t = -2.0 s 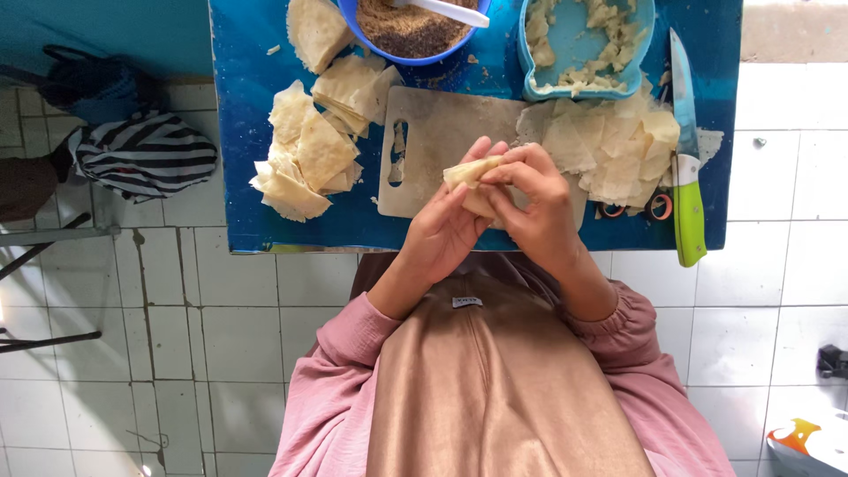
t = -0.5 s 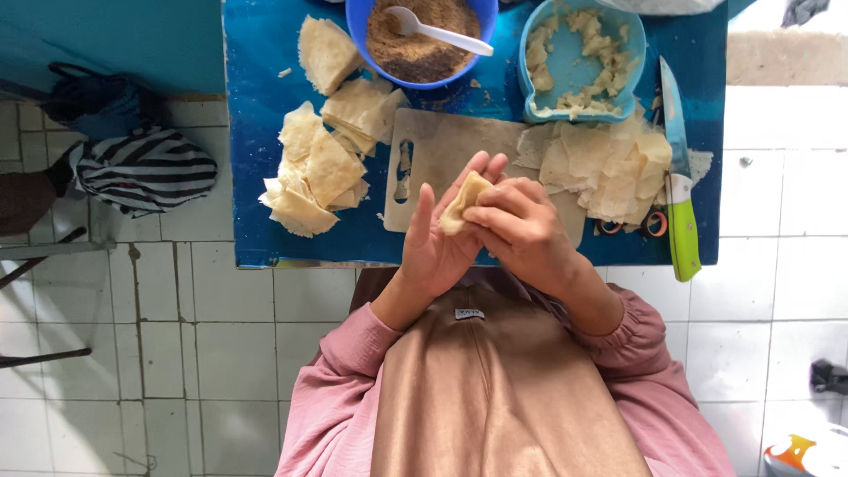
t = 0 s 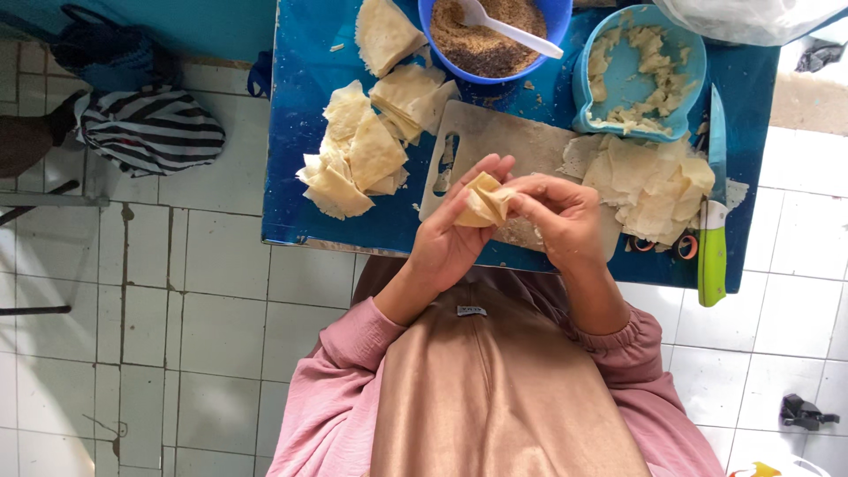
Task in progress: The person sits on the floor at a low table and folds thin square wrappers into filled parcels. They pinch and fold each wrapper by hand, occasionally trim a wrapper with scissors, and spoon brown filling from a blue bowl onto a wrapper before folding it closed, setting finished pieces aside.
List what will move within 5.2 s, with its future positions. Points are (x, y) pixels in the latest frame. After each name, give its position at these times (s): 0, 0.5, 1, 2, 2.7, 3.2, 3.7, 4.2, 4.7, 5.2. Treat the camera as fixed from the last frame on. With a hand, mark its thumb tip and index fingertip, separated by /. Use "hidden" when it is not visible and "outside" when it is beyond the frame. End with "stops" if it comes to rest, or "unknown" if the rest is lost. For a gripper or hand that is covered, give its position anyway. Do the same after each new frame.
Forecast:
stack of triangular wrappers: (478, 203) (474, 205) (463, 157) (455, 176) (445, 185) (457, 180) (440, 171) (451, 181) (458, 178) (450, 189)
thin triangular wrapper: (497, 200) (517, 207) (496, 151) (494, 128) stops
thin triangular wrapper: hidden hidden hidden hidden (482, 170) (489, 166) (491, 141) stops
left hand: (464, 190)/(492, 157) (490, 195)/(493, 180) (483, 151)/(475, 137) (431, 153)/(460, 117) (462, 178)/(464, 156) (473, 177)/(464, 156) (400, 149)/(442, 117) (433, 170)/(465, 126) (440, 161)/(463, 123) (465, 187)/(470, 162)
right hand: (514, 200)/(508, 192) (516, 208)/(516, 189) (514, 144)/(514, 140) (452, 211)/(460, 184) (481, 208)/(483, 195) (508, 164)/(511, 159) (483, 163)/(489, 156) (461, 194)/(458, 187) (497, 160)/(493, 159) (490, 208)/(496, 198)

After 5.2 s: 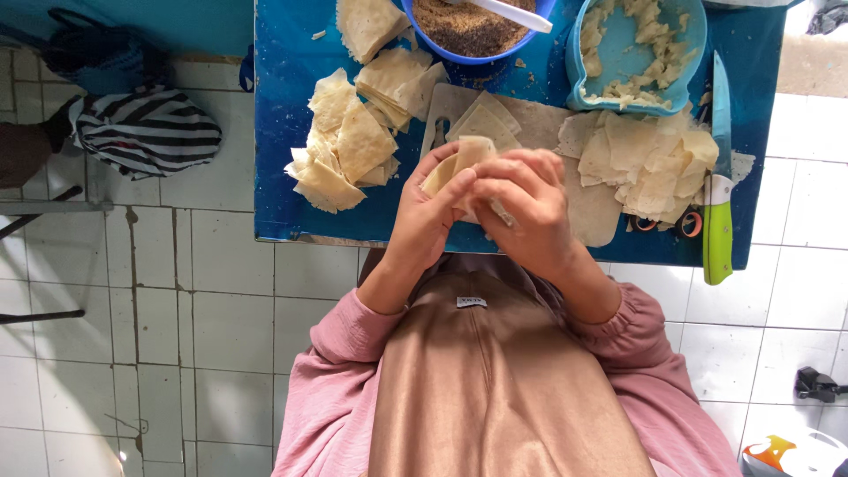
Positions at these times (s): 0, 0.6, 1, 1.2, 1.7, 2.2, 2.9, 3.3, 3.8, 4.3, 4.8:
stack of triangular wrappers: (444, 176) (454, 160) (418, 158) (426, 159) (446, 181) (432, 193) (415, 169) (455, 214) (463, 294) (430, 266) (420, 200)
thin triangular wrapper: (477, 156) (482, 155) (480, 139) (480, 139) (480, 139) (480, 139) (480, 139) (480, 139) hidden hidden hidden
thin triangular wrapper: hidden hidden hidden hidden (479, 142) (467, 186) (469, 162) (470, 149) (470, 149) (470, 149) hidden
thin triangular wrapper: hidden hidden hidden hidden hidden hidden hidden hidden (513, 272) (460, 262) (462, 184)
left hand: (459, 173)/(463, 147) (471, 163)/(460, 149) (378, 132)/(423, 109) (368, 134)/(443, 109) (435, 163)/(455, 131) (448, 188)/(454, 171) (431, 156)/(435, 140) (399, 200)/(469, 167) (441, 285)/(466, 256) (440, 262)/(449, 244) (441, 187)/(437, 176)
right hand: (484, 193)/(490, 182) (497, 151)/(502, 147) (487, 140)/(496, 139) (434, 202)/(441, 177) (506, 131)/(499, 131) (501, 189)/(499, 161) (485, 159)/(493, 153) (459, 237)/(460, 227) (542, 268)/(534, 271) (491, 259)/(482, 240) (472, 187)/(479, 177)

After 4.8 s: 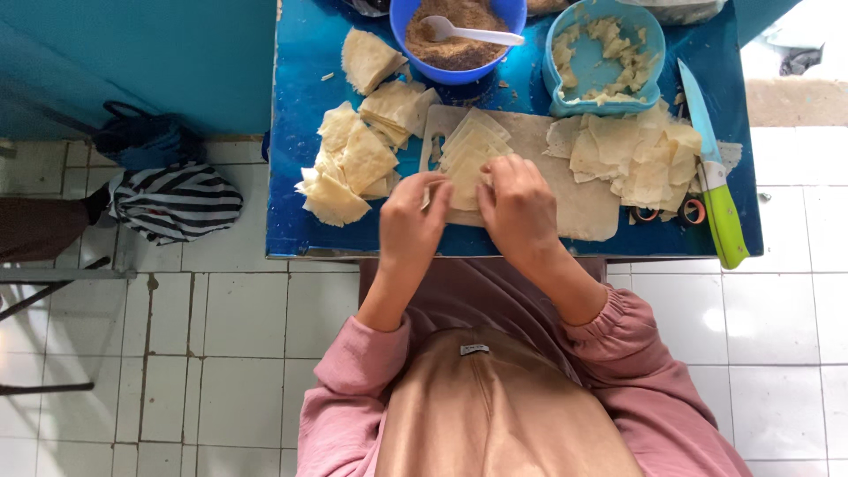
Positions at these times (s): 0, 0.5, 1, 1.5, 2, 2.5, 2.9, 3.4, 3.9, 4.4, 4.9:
green-handled knife: (712, 167) (715, 166) (716, 153) (717, 147) (719, 153) stops
black and orange scissors: (669, 209) (669, 209) (669, 209) (669, 209) (690, 198) (661, 212) (632, 226) (629, 209) (555, 314) (511, 351) (517, 353)
stack of triangular wrappers: (428, 196) (484, 265) (574, 344) (487, 354) (460, 357) (473, 345) (482, 350) (494, 346) (489, 363) (488, 378) (485, 378)
left hand: (448, 182)/(443, 171) (436, 250)/(430, 225) (500, 286)/(499, 254) (457, 300)/(461, 274) (438, 305)/(441, 280) (444, 303)/(448, 284) (464, 304)/(472, 285) (467, 298)/(472, 281) (461, 307)/(456, 288) (465, 330)/(450, 315) (466, 332)/(450, 316)
right hand: (479, 183)/(484, 171) (719, 209)/(751, 188) (677, 207)/(699, 208) (678, 191)/(700, 192) (730, 174)/(747, 137) (838, 235)/(842, 203) (690, 241)/(679, 239) (605, 249)/(653, 212) (576, 340)/(571, 311) (516, 374)/(524, 336) (525, 364)/(530, 335)

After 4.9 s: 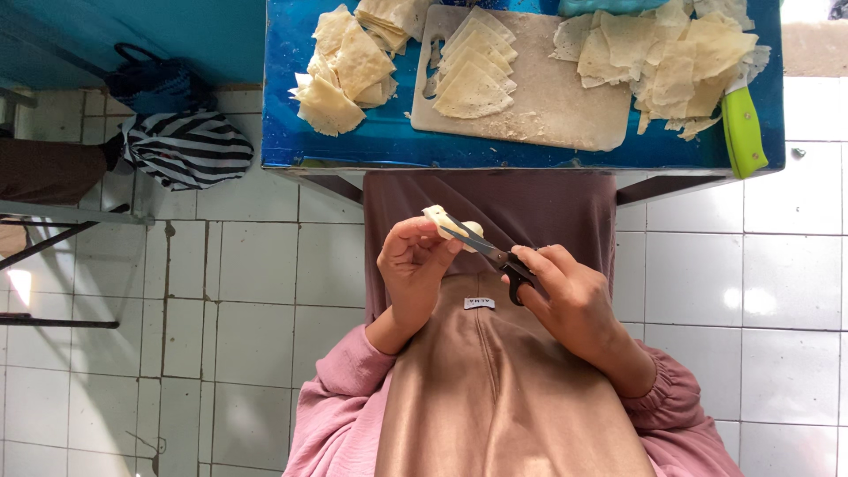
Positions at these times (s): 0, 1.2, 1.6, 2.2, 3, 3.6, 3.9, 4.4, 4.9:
black and orange scissors: (502, 258) (688, 37) outside stops
stack of triangular wrappers: (453, 228) (452, 99) (457, 31) outside outside outside outside outside hidden
small stack of triangular wrappers: (359, 60) (359, 60) (359, 60) (361, 49) (446, 98) (406, 138) (450, 180) (454, 177) (418, 138)
thin triangular wrapper: hidden hidden hidden hidden hidden (485, 89) (460, 81) (471, 126) (455, 79)
left hand: (454, 244)/(438, 225) (453, 158)/(450, 148) (463, 123)/(461, 114) (362, 43)/(328, 20) (418, 105)/(437, 89) (390, 121)/(403, 103) (430, 144)/(457, 128) (458, 134)/(456, 130) (391, 120)/(395, 94)
right hand: (513, 278)/(518, 245) (720, 77)/(719, 80) (496, 114)/(492, 112) (476, 83)/(481, 56) (442, 96)/(444, 82) (518, 76)/(506, 82) (473, 120)/(469, 113) (486, 124)/(489, 126) (463, 97)/(464, 86)

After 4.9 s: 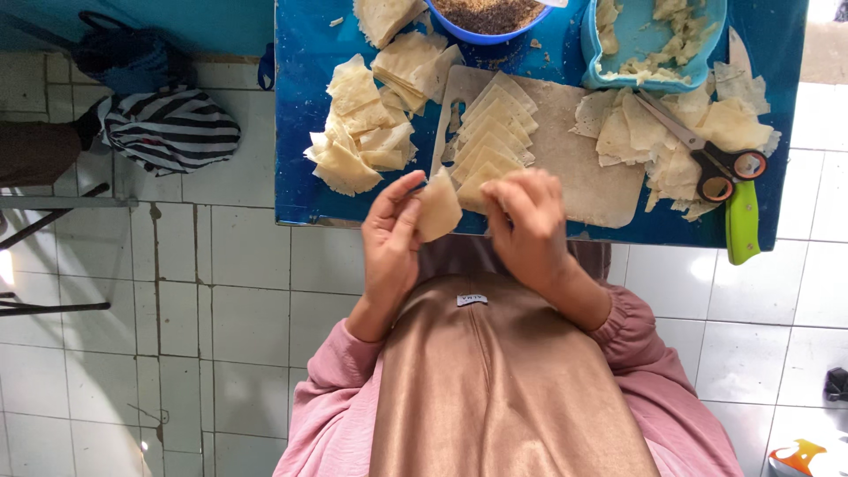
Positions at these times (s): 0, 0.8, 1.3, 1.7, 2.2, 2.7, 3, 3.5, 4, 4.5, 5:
small stack of triangular wrappers: (436, 207) (467, 189) (410, 118) (402, 89) stops
left hand: (413, 199)/(417, 172) (456, 215)/(445, 173) (407, 125)/(394, 85) (398, 98)/(394, 56) (423, 159)/(428, 146) (423, 162)/(426, 151) (420, 161)/(423, 150) (418, 160)/(422, 149) (583, 107)/(574, 68) (606, 88)/(601, 15) (493, 128)/(489, 111)
right hand: (486, 194)/(489, 189) (469, 226)/(473, 208) (654, 67)/(642, 63) (649, 16)/outside (653, 21)/outside (622, 24)/(624, 18) (631, 26)/(609, 18) (642, 47)/(620, 29) (646, 25)/outside (647, 37)/(635, 20) (663, 90)/(628, 79)

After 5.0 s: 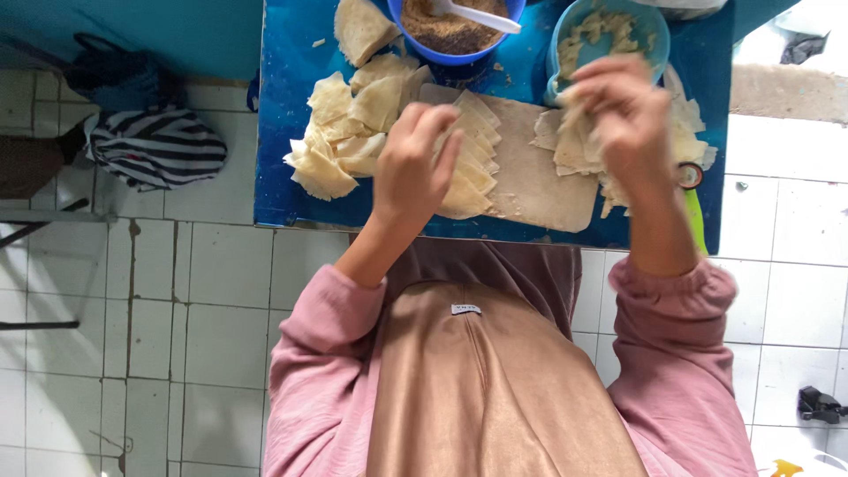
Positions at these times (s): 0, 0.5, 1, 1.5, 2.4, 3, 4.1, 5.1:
left hand: (456, 138)/(451, 122) (438, 206)/(441, 190) (436, 196)/(427, 176) (441, 200)/(432, 150) (441, 200)/(439, 154) stops
right hand: (606, 110)/(575, 99) (490, 198)/(457, 165) (486, 188)/(435, 178) (511, 152)/(443, 142) (554, 101)/(550, 50) (567, 152)/(555, 129) (508, 145)/(488, 123) (571, 172)/(559, 134)

